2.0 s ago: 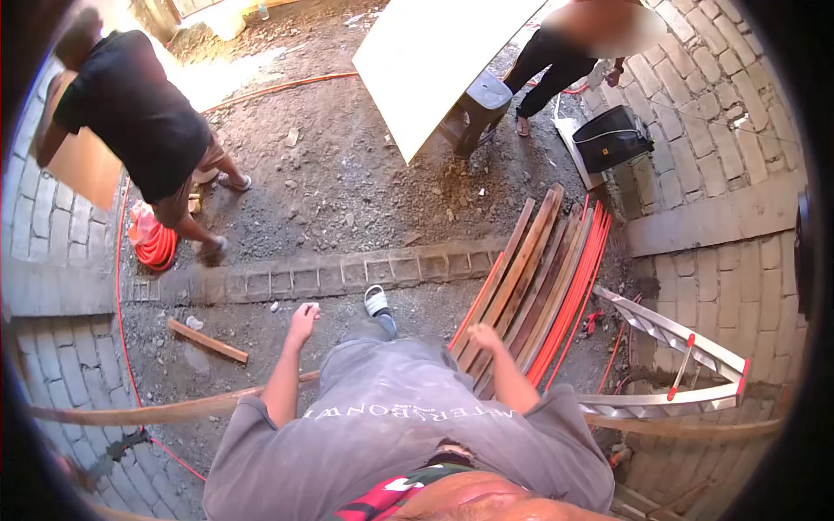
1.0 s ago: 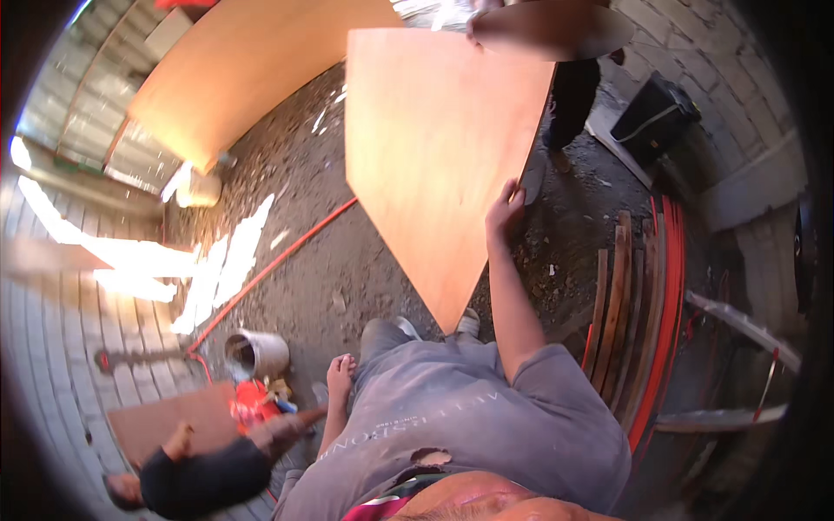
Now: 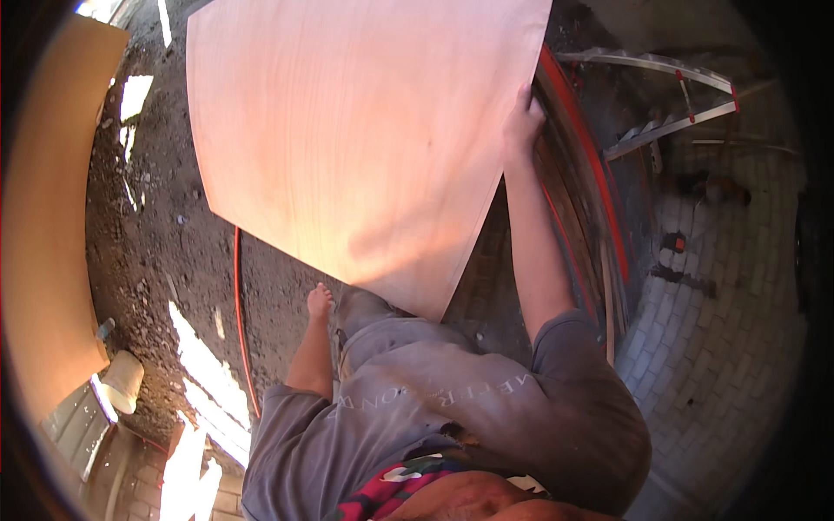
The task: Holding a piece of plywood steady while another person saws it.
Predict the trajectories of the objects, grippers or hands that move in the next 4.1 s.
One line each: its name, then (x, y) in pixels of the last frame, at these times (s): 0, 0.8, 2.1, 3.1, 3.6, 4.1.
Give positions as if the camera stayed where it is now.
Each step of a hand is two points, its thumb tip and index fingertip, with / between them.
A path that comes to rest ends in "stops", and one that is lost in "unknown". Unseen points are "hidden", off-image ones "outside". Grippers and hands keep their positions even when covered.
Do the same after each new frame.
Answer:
light plywood panel: (358, 137) (389, 196) (362, 105) (374, 89) (319, 145) (310, 130)
left hand: (321, 281)/(328, 287) (317, 287)/(335, 285) (297, 262)/(289, 257) (308, 211)/(307, 186) (299, 237)/(299, 210) (282, 240)/(278, 215)
right hand: (525, 87)/(517, 87) (558, 159)/(551, 148) (467, 79)/(466, 90) (480, 4)/(470, 2) (442, 34)/(448, 19) (441, 14)/outside

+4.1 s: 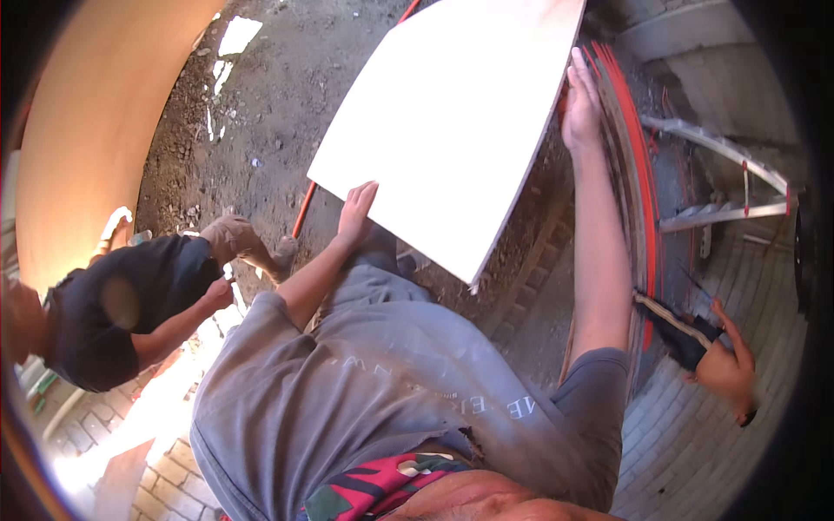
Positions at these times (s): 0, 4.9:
light plywood panel: (450, 124) outside
left hand: (370, 209)/(375, 185) outside
right hand: (572, 68)/(574, 51) outside

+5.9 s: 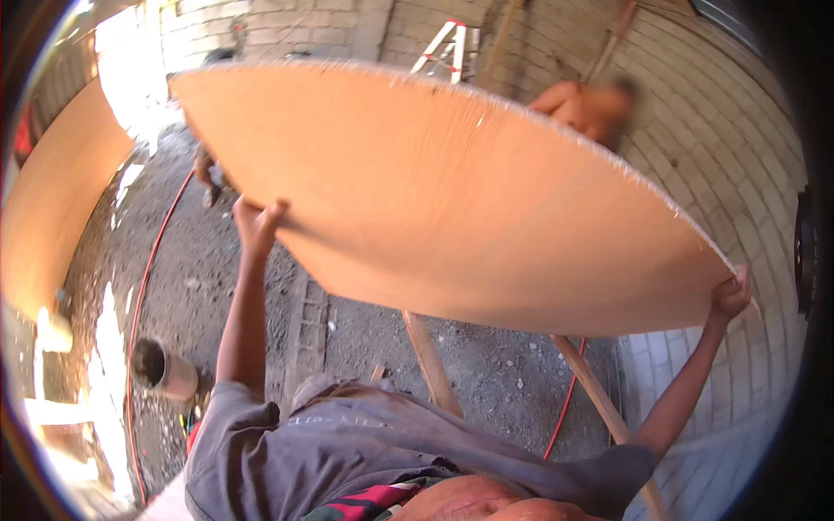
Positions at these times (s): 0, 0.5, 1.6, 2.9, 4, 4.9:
light plywood panel: (456, 202) (657, 229) (483, 493) (439, 458) (467, 432) (469, 437)
left hand: (284, 198)/(276, 181) (612, 154)/(588, 114) (351, 464)/(379, 475) (314, 310)/(303, 320) (314, 322)/(299, 318) (334, 327)/(323, 331)

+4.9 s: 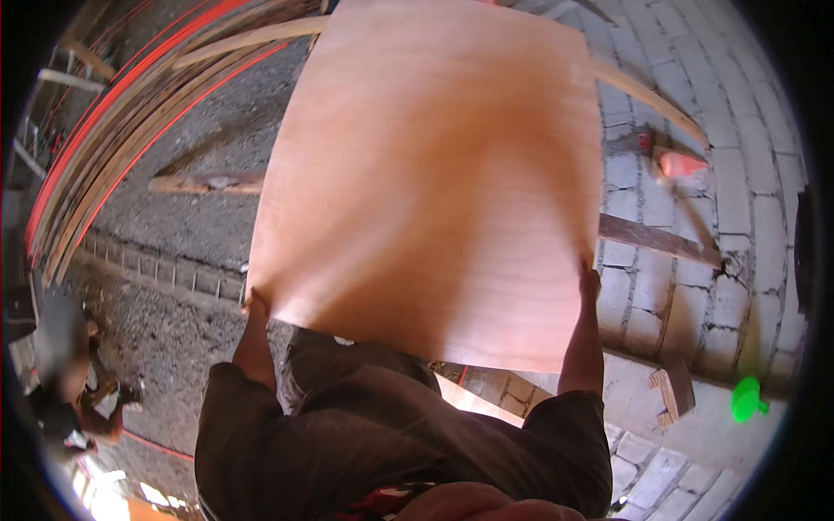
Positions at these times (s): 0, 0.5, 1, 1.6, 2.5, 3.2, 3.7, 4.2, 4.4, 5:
light plywood panel: (433, 176) (442, 176) (453, 174) (445, 178) (447, 173) (454, 162) (457, 154) (463, 151) (466, 145) (456, 171)
left hand: (254, 281)/(256, 291) (252, 282)/(275, 281) (265, 287)/(287, 287) (260, 293)/(284, 293) (257, 292)/(282, 293) (263, 286)/(287, 292) (274, 263)/(261, 269) (667, 254)/(694, 228) (623, 264)/(640, 245) (247, 362)/(233, 359)
right hand: (580, 259)/(585, 275) (575, 255)/(580, 266) (585, 201)/(605, 202) (584, 199)/(594, 210) (585, 198)/(595, 210) (584, 198)/(592, 211) stops

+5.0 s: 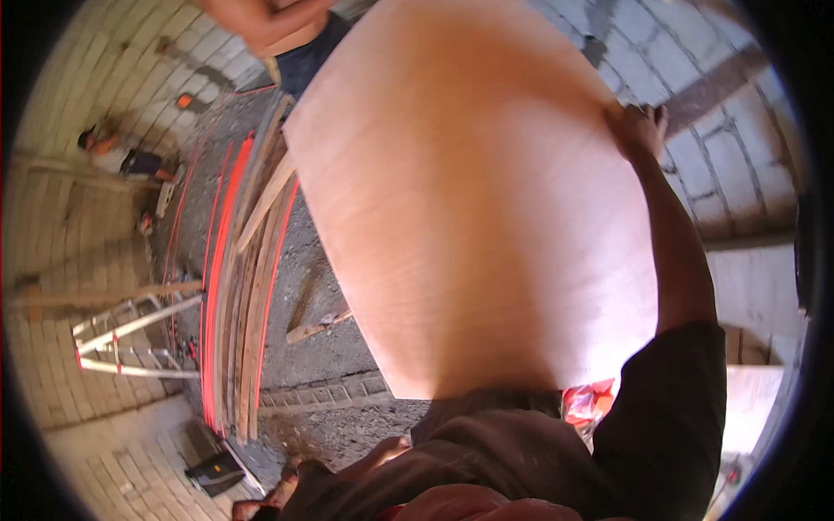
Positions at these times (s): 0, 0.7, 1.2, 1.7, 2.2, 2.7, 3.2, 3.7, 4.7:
light plywood panel: (469, 202) (455, 182) (463, 191) (460, 200) (468, 194) (466, 202) (468, 200) (462, 197) (463, 186)
left hand: (412, 443)/(401, 444) (401, 288)/(400, 286) (432, 410)/(427, 415) (392, 329)/(394, 331) (439, 392)/(435, 397) (395, 326)/(397, 331) (436, 377)/(436, 387) (387, 327)/(389, 334) (390, 335)/(391, 341)

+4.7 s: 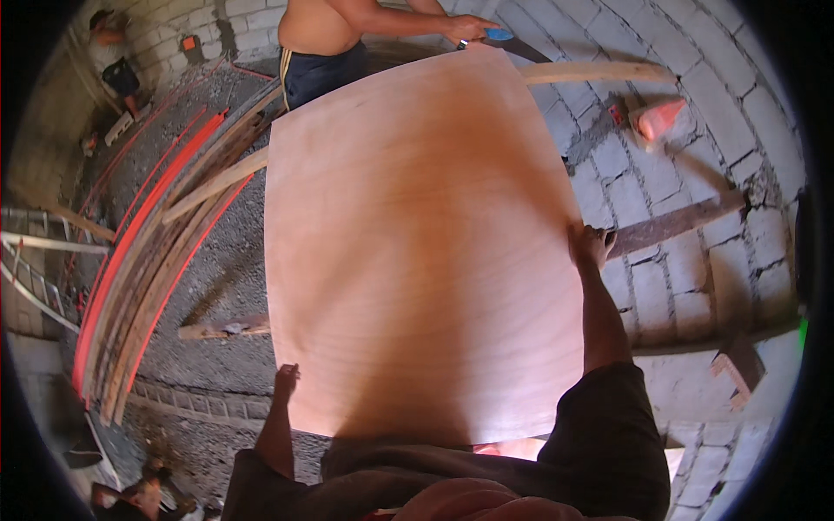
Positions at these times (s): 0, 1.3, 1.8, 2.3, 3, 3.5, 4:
left hand: (297, 365)/(296, 371) (307, 383)/(300, 384) (325, 470)/(346, 450) (336, 464)/(356, 447) (328, 469)/(357, 447) (336, 470)/(364, 446) (321, 467)/(356, 448)

